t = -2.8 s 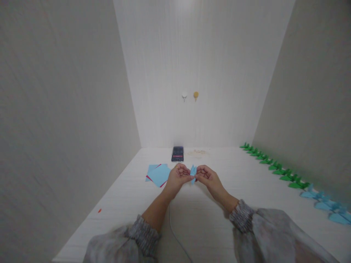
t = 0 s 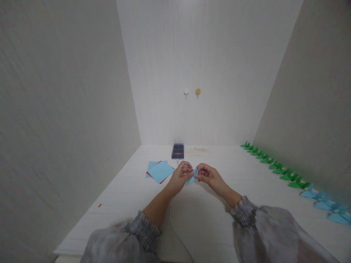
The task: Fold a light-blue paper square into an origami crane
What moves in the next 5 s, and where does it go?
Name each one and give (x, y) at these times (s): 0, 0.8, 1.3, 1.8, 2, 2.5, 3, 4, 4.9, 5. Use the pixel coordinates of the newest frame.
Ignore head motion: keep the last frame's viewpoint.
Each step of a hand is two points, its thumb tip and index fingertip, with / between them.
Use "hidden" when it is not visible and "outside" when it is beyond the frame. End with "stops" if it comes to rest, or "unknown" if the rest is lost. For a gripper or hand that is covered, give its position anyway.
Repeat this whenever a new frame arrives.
left hand: (195, 173)/(192, 169) (197, 176)/(196, 171) (197, 175)/(197, 174) (198, 176)/(199, 177) (199, 177)/(200, 176) (199, 177)/(201, 176) (198, 175)/(199, 175) (201, 176)/(190, 167) (197, 176)/(186, 167) (197, 176)/(186, 167)
right hand: (197, 176)/(198, 172) (198, 171)/(199, 173) (196, 172)/(200, 174) (197, 173)/(199, 173) (196, 174)/(197, 173) (198, 171)/(201, 176) (196, 172)/(199, 175) (200, 166)/(201, 172) (195, 173)/(199, 178) (195, 173)/(199, 178)

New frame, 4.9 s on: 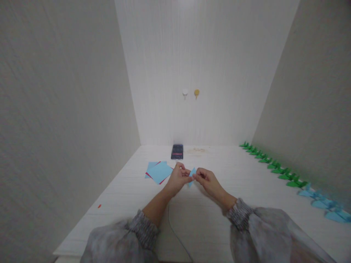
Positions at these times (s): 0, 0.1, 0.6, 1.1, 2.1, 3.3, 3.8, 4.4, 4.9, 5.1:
left hand: (195, 178)/(185, 169) (195, 178)/(185, 169) (195, 179)/(188, 168) (193, 179)/(184, 168) (193, 171)/(193, 169) (192, 176)/(191, 169) (190, 176)/(191, 173) stops
right hand: (194, 175)/(198, 180) (194, 175)/(198, 180) (196, 172)/(199, 177) (194, 176)/(196, 179) (196, 171)/(197, 169) (193, 174)/(194, 172) (195, 175)/(194, 174) (195, 173)/(194, 173) (194, 174)/(195, 168) (194, 175)/(195, 168)

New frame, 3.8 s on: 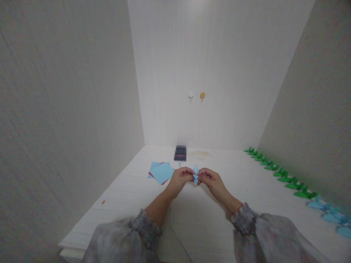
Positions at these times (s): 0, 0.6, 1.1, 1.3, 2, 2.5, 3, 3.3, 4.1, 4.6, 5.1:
left hand: (195, 177)/(195, 174) (196, 177)/(195, 173) (197, 176)/(194, 174) (198, 177)/(193, 174) (196, 173)/(191, 168) (198, 175)/(194, 176) (198, 174)/(196, 177) (195, 170)/(194, 177) (196, 171)/(193, 172) (198, 174)/(195, 177) (198, 176)/(196, 179)
right hand: (200, 177)/(198, 175) (200, 175)/(199, 175) (199, 176)/(200, 170) (199, 177)/(200, 170) (198, 175)/(198, 178) (197, 179)/(197, 182) (195, 180)/(195, 184) (194, 181)/(195, 185) (199, 174)/(201, 179) stops

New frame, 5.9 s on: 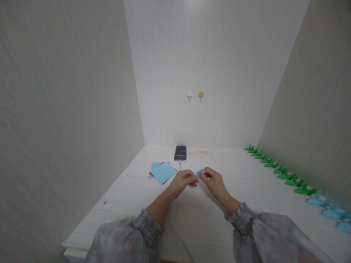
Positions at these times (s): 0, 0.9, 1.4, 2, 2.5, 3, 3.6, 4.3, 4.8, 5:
light-blue origami crane: (198, 173) (195, 177) (194, 182) (192, 183) (194, 184) (194, 184) (194, 182) (195, 177) stops
left hand: (197, 176)/(196, 180) (197, 176)/(196, 172) (196, 182)/(197, 179) (194, 181)/(194, 180) (194, 186)/(193, 184) (193, 185)/(193, 182) (193, 184)/(193, 181) (193, 180)/(192, 178) stops
right hand: (200, 174)/(201, 179) (198, 174)/(200, 180) (200, 171)/(195, 180) (196, 177)/(199, 185) (198, 178)/(201, 184) (199, 178)/(202, 184) (199, 178)/(203, 183) (203, 173)/(200, 170) (200, 175)/(196, 175) (199, 176)/(196, 177)

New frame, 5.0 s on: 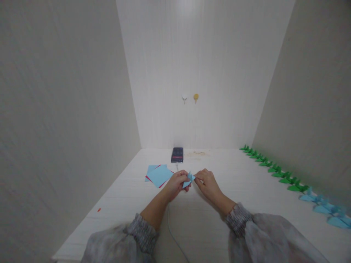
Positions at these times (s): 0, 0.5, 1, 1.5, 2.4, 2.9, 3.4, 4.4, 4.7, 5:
light-blue origami crane: (190, 179) (190, 179) (192, 175) (192, 175) (191, 180) (191, 181) (192, 187) (192, 188) (192, 187) (192, 185)
left hand: (190, 180)/(188, 178) (191, 179)/(188, 174) (192, 178)/(188, 172) (193, 178)/(189, 171) (194, 179)/(193, 175) (193, 179)/(192, 177) (196, 184)/(194, 181) (196, 186)/(193, 185) (194, 184)/(193, 183) (193, 181)/(193, 181)

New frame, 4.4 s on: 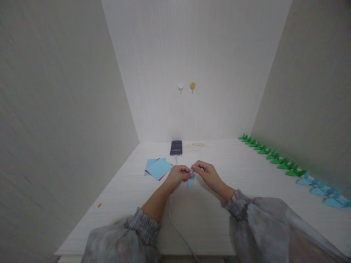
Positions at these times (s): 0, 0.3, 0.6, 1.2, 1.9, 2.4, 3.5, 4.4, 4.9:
light-blue origami crane: (191, 178) (190, 176) (190, 175) (192, 171) (191, 169) (189, 174) stops
left hand: (194, 175)/(191, 174) (193, 173)/(191, 172) (191, 170)/(191, 170) (185, 162)/(187, 164) (193, 171)/(191, 164) (188, 170)/(186, 161) (192, 171)/(191, 168) stops

